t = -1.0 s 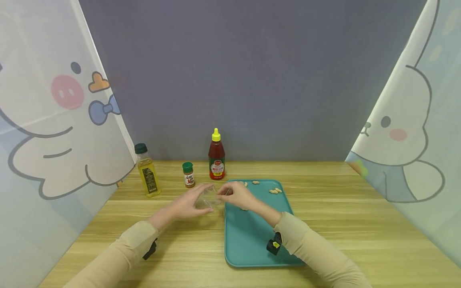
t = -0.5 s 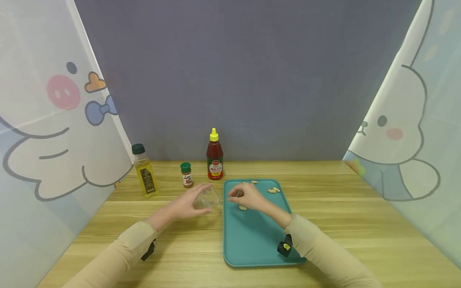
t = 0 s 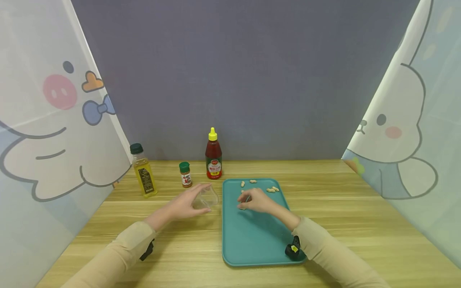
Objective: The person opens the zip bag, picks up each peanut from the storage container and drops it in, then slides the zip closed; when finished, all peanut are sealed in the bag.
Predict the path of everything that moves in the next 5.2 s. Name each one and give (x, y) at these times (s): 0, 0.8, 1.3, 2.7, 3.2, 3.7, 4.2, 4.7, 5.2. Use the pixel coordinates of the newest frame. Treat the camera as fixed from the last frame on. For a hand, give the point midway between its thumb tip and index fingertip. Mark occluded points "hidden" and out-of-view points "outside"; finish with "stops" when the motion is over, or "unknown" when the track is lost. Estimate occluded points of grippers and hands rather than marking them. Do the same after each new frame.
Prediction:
peanut in shell: (241, 207) (240, 209) (237, 202) (215, 198) hidden hidden hidden hidden hidden
right hand: (237, 208) (240, 214) (235, 207) (212, 200) (221, 195) (246, 184) (264, 188) (270, 194) (270, 196)

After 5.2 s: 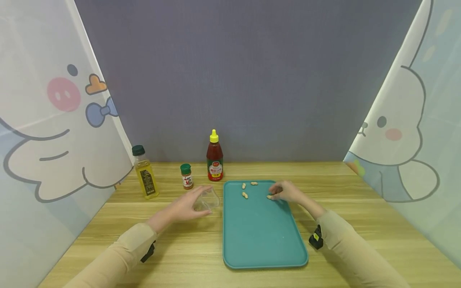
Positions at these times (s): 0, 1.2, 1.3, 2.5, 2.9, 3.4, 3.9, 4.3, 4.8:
peanut in shell: (270, 197) (269, 193) (266, 192) (219, 196) (214, 204) hidden hidden hidden hidden
right hand: (271, 198) (272, 196) (267, 196) (218, 202) (214, 206) (217, 205) (231, 195) (249, 188) (265, 186)

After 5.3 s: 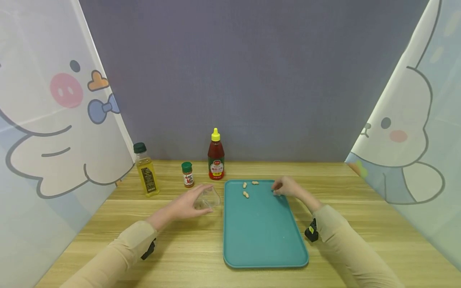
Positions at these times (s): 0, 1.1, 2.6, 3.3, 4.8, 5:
peanut in shell: (276, 192) (273, 197) (237, 192) (218, 198) hidden hidden
right hand: (273, 194) (274, 200) (237, 196) (217, 203) (240, 183) (245, 182)

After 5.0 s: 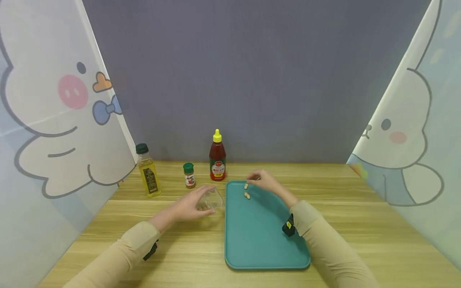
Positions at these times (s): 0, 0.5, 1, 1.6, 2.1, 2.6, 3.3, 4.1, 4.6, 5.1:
peanut in shell: (257, 184) (257, 184) (258, 187) (261, 189) (260, 190) (252, 188) (226, 193) (219, 202) hidden hidden
right hand: (246, 183) (254, 186) (257, 190) (260, 192) (261, 194) (253, 191) (226, 199) (219, 203) (221, 200) (229, 192)

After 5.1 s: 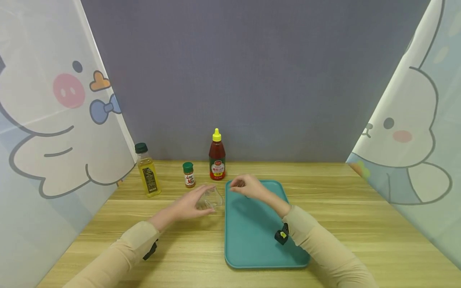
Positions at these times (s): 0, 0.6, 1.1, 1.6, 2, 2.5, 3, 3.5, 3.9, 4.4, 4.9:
peanut in shell: (247, 195) (247, 195) (246, 195) (246, 196) (246, 196) (240, 192) (225, 196) (217, 199) hidden hidden hidden
right hand: (229, 192) (242, 191) (244, 199) (246, 201) (247, 201) (241, 196) (225, 201) (217, 204) (218, 202) (219, 200) (224, 193)

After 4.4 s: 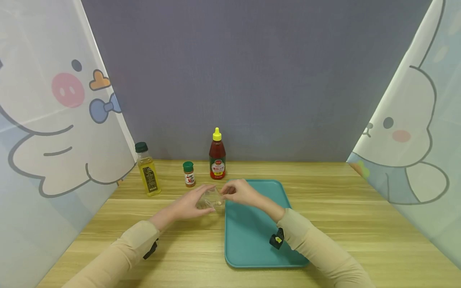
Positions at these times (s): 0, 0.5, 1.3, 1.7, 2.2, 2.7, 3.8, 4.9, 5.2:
peanut in shell: hidden hidden hidden (246, 185) (247, 189) (247, 190) (240, 189) (217, 199) hidden
right hand: (220, 200) (225, 193) (238, 185) (244, 187) (246, 191) (247, 193) (241, 193) (218, 205) (217, 206)

